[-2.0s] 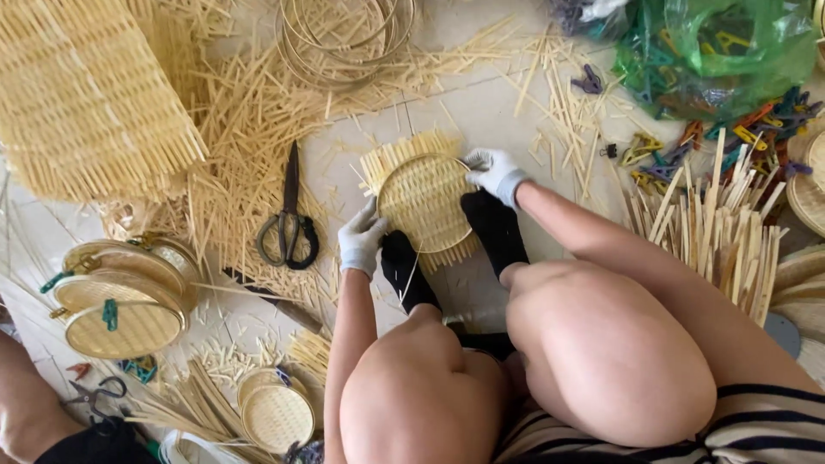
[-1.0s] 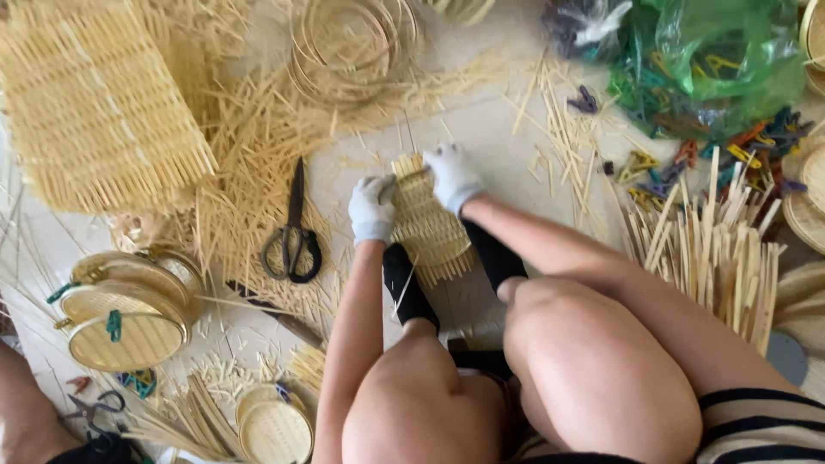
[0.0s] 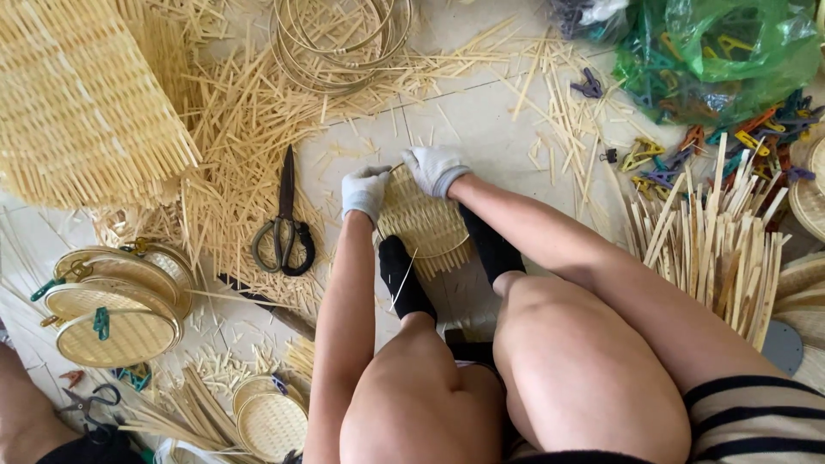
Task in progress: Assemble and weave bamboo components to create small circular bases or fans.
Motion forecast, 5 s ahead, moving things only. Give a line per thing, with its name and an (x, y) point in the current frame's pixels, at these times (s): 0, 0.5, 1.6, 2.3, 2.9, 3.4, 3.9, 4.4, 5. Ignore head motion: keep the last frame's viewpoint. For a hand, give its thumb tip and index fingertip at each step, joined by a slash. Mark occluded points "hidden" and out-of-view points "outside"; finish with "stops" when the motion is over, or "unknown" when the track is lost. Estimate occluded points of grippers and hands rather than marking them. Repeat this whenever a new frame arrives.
round woven bamboo base with hoop on wooden mold: (423, 215) (432, 225) (418, 201) (433, 223) (437, 223) (437, 228) (435, 222) stops
left hand: (388, 174)/(389, 169) (463, 259)/(470, 264) (374, 185)/(372, 185) (399, 193)/(402, 171) (398, 185)/(401, 173) (398, 204)/(403, 186) (389, 210)/(388, 198) (388, 212)/(388, 200) (386, 209)/(388, 209)
right hand: (402, 152)/(408, 159) (375, 214)/(381, 201) (458, 172)/(468, 170) (425, 172)/(414, 166) (402, 167)/(416, 167) (408, 171)/(418, 174) (391, 191)/(396, 186) (385, 188)/(395, 185) (430, 167)/(437, 179)

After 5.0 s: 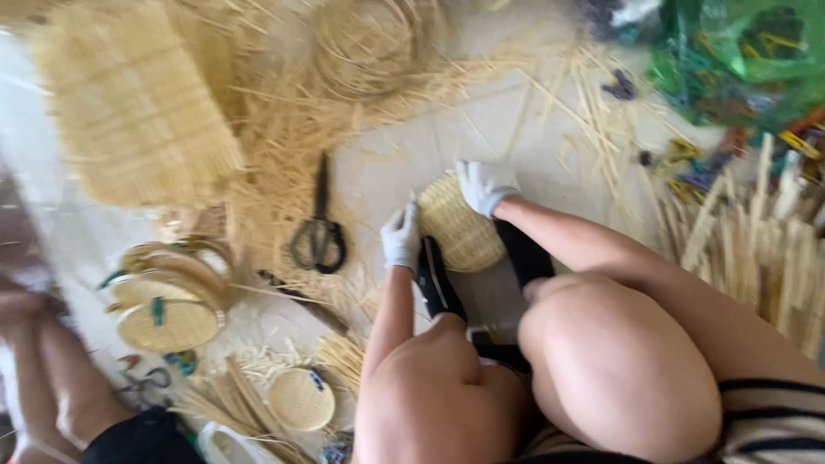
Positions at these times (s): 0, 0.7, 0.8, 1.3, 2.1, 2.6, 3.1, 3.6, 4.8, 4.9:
round woven bamboo base with hoop on wooden mold: (460, 224) (447, 149) (435, 147) (429, 146) (428, 155) (438, 150) (444, 163) (446, 189) (460, 169) (473, 195)
left hand: (415, 210)/(417, 209) (420, 168)/(408, 150) (440, 166)/(432, 146) (434, 166)/(423, 149) (429, 181)/(416, 165) (413, 174)/(413, 159) (415, 182)/(415, 169) (407, 209)/(414, 201) outside outside
right hand: (460, 169)/(466, 181) (479, 123)/(482, 98) (453, 158)/(439, 130) (448, 153)/(436, 136) (460, 151)/(455, 142) (474, 139)/(473, 131) (479, 154)/(476, 147) (480, 228)/(473, 223) (435, 205)/(447, 144) (451, 219)/(448, 174)

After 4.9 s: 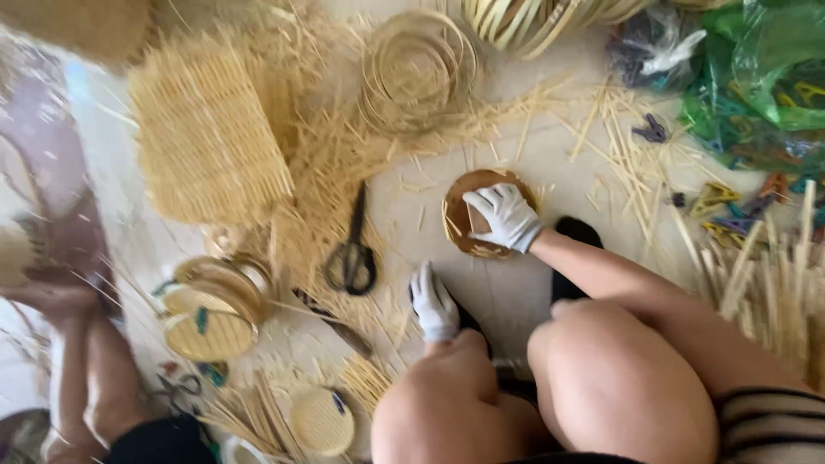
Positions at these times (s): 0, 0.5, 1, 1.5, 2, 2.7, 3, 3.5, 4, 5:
round woven bamboo base with hoop on wooden mold: (489, 213) (499, 205) (472, 174) (485, 187) (482, 208) (482, 205) (481, 207) (477, 205) (473, 210) (478, 212)
large black scissors: (353, 245) (353, 245) (352, 235) (380, 267) (437, 277) (457, 268) (457, 271) (453, 274) (446, 283) (452, 280)
left hand: (23, 280)/(32, 249) (171, 257)/(151, 239) (354, 271)/(322, 254) (390, 286)/(377, 283) (433, 288)/(423, 276) (447, 276)/(445, 255) (441, 263)/(448, 278) (447, 294)/(446, 278) (436, 291)/(436, 288) (444, 290)/(441, 287)
right hand: (468, 236)/(466, 192) (476, 230)/(475, 184) (514, 221)/(509, 199) (503, 209)/(510, 179) (503, 209)/(483, 194) (497, 206)/(476, 198) (498, 213)/(470, 203) (487, 222)/(482, 173) (496, 213)/(476, 184) (486, 221)/(474, 191)

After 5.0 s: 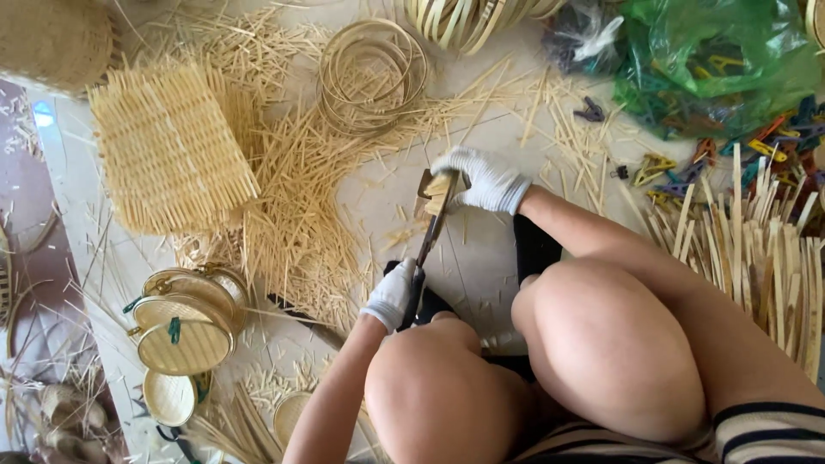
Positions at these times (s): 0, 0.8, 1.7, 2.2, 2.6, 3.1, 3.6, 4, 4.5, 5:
round woven bamboo base with hoop on wooden mold: (441, 193) (444, 178) (451, 183) (449, 183) (450, 177) (447, 176) (444, 185) (447, 183) (447, 184) (449, 173)
left hand: (418, 276)/(415, 274) (418, 265)/(420, 277) (420, 281)/(413, 280) (424, 265)/(420, 260) (416, 275)/(409, 276) (414, 258)/(420, 283) (411, 284)/(405, 276) (423, 278)/(418, 260) (418, 282)/(411, 274) (425, 277)/(422, 274)
right hand: (449, 202)/(435, 173) (456, 203)/(444, 150) (464, 193)/(451, 163) (456, 208)/(449, 172) (457, 199)/(448, 138) (458, 207)/(445, 145) (461, 196)/(443, 158) (461, 200)/(440, 162) (457, 197)/(445, 154) (458, 200)/(448, 139)

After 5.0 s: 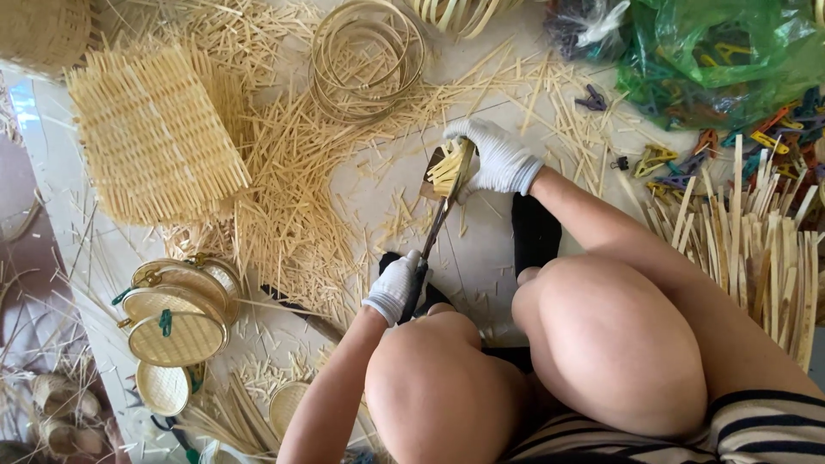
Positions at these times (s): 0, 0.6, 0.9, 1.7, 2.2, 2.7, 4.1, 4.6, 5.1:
round woven bamboo base with hoop on wooden mold: (450, 170) (452, 171) (454, 161) (466, 141) (466, 140) (454, 142) (423, 163) (437, 163) (462, 162)
large black scissors: (424, 254) (425, 251) (423, 253) (422, 251) (422, 251) (381, 266) (377, 244) (377, 255) (369, 259)
left hand: (425, 276)/(422, 272) (422, 280)/(417, 261) (429, 273)/(427, 264) (431, 255)/(426, 261) (429, 254)/(425, 258) (399, 275)/(383, 281) (421, 180)/(415, 173) (397, 282)/(370, 274) (390, 278)/(368, 282)
right hand: (460, 198)/(449, 135) (461, 200)/(451, 146) (471, 162)/(446, 112) (481, 149)/(477, 125) (482, 147)/(479, 123) (470, 137)/(469, 119) (439, 166)/(439, 147) (444, 180)/(456, 130) (473, 173)/(477, 130)

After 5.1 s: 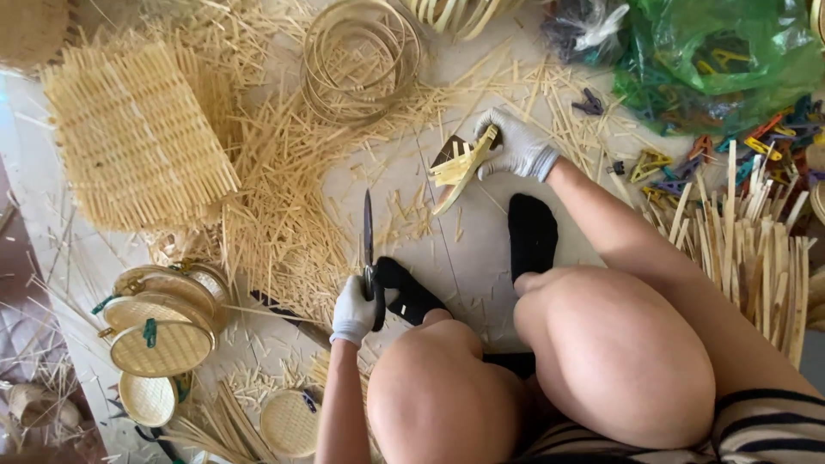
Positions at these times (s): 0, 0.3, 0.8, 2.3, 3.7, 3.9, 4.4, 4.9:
round woven bamboo base with hoop on wooden mold: (464, 168) (465, 166) (459, 177) (450, 176) (494, 146) (483, 156) (445, 186) (449, 214)
large black scissors: (369, 267) (404, 267) (435, 249) (425, 254) (355, 256) (316, 252) (327, 251) (327, 251)
left hand: (390, 286)/(366, 290) (404, 288)/(395, 280) (432, 262)/(426, 253) (421, 278)/(417, 270) (355, 272)/(350, 275) (331, 260)/(317, 269) (393, 192)/(400, 184) (404, 192)/(411, 190)
right hand: (476, 179)/(479, 135) (478, 178)/(478, 133) (473, 197)/(467, 151) (464, 192)/(459, 161) (526, 151)/(524, 118) (513, 171)/(510, 131) (475, 183)/(468, 157) (448, 169)/(445, 169)

